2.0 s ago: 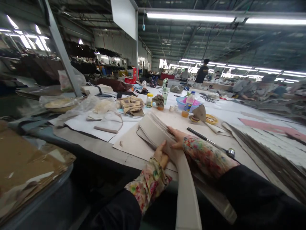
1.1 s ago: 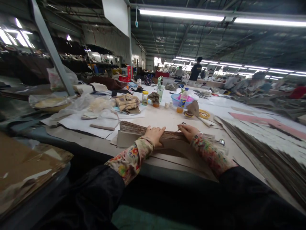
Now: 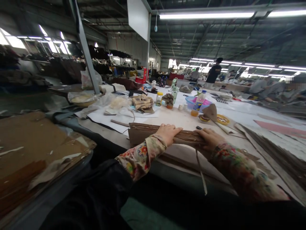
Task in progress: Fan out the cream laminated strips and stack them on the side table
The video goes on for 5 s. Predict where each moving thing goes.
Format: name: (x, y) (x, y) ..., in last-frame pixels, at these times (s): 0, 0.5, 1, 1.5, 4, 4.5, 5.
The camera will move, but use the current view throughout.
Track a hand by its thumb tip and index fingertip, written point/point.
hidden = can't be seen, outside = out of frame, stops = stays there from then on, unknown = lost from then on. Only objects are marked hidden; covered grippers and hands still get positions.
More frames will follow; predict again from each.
stack of cream laminated strips: (185, 139) (183, 142) (181, 143) (180, 143) (168, 193) (206, 143) (192, 150)
right hand: (199, 146)/(194, 132) (193, 149)/(187, 139) (243, 180)/(270, 175) (231, 160)/(252, 150) outside/(188, 220) (233, 152)/(220, 137) (167, 147)/(167, 133)

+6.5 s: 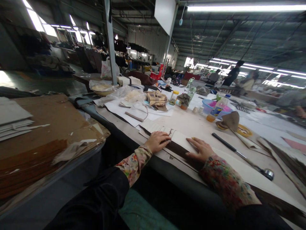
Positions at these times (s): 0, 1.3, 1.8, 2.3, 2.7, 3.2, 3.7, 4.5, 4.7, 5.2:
stack of cream laminated strips: (212, 159) (215, 159) (215, 159) (217, 160) (216, 160) (214, 158) (214, 157) (212, 156) (213, 156) (207, 153)
left hand: (168, 142)/(171, 139) (169, 130)/(168, 132) (173, 129)/(172, 131) (176, 127)/(175, 131) (165, 123)/(167, 125) (157, 123)/(156, 120) (157, 124)/(155, 120) (167, 139)/(170, 133) (169, 140)/(174, 135) (170, 138)/(174, 137)
right hand: (187, 153)/(187, 139) (185, 153)/(187, 138) (185, 153)/(188, 138) (186, 153)/(188, 138) (186, 154)/(188, 138) (186, 153)/(188, 138) (186, 153)/(188, 138) (185, 151)/(187, 137) (185, 151)/(187, 137) (180, 146)/(180, 138)

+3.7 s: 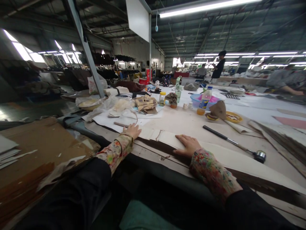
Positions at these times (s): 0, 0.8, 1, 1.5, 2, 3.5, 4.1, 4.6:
stack of cream laminated strips: (203, 150) (200, 149) (200, 149) (194, 148) (191, 149) (188, 147) (191, 151) (193, 151)
left hand: (145, 129)/(143, 125) (156, 142)/(158, 135) (157, 142)/(161, 136) (157, 140)/(162, 138) (152, 140)/(153, 136) (147, 139)/(149, 139) (152, 143)/(153, 139) (153, 143)/(152, 137)
right hand: (175, 152)/(176, 136) (174, 150)/(176, 136) (174, 150)/(176, 135) (168, 146)/(168, 138) (171, 145)/(167, 139) (165, 142)/(163, 137) (174, 144)/(165, 139) (175, 145)/(168, 140)

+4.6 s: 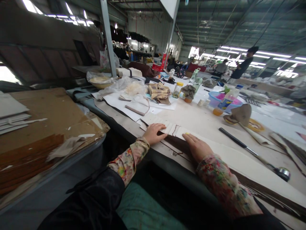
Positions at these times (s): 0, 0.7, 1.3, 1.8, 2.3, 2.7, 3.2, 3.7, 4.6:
left hand: (167, 135)/(166, 129) (167, 133)/(166, 130) (169, 136)/(166, 129) (168, 136)/(165, 129) (158, 132)/(160, 128) (160, 132)/(159, 130) (160, 133)/(164, 125) (160, 132)/(160, 129) (160, 133)/(161, 130)
right hand: (192, 143)/(183, 135) (186, 142)/(182, 135) (186, 142)/(183, 133) (185, 140)/(180, 133) (184, 140)/(179, 133) (183, 138)/(181, 132) (176, 142)/(178, 133) (178, 140)/(179, 133) (188, 142)/(180, 134)

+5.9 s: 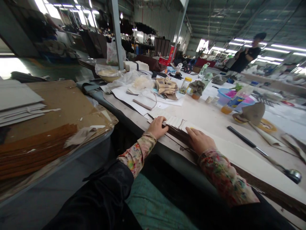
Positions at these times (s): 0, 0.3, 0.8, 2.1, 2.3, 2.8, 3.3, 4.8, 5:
left hand: (166, 126)/(166, 121) (166, 127)/(166, 118) (167, 126)/(165, 121) (164, 126)/(164, 121) (164, 126)/(163, 118) (162, 123)/(161, 121) (156, 123)/(158, 117) (177, 134)/(179, 131) (175, 136)/(174, 133)

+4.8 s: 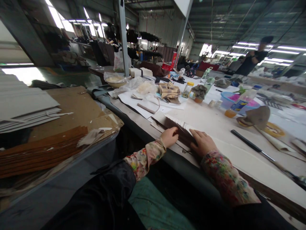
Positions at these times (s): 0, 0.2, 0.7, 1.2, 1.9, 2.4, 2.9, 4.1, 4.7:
stack of cream laminated strips: (220, 151) (218, 151) (215, 149) (215, 149) (217, 149) (217, 149) (216, 149) (212, 150) (212, 149)
left hand: (179, 136)/(181, 134) (178, 138)/(177, 136) (176, 139)/(177, 137) (181, 130)/(182, 121) (154, 118)/(155, 120) (154, 119)/(154, 118) (159, 110)/(159, 112) unknown
right hand: (192, 142)/(190, 130) (192, 141)/(189, 131) (190, 140)/(186, 130) (189, 141)/(186, 130) (189, 141)/(186, 130) (190, 141)/(187, 130) (190, 141)/(186, 130) (186, 139)/(186, 127) (188, 139)/(186, 128)

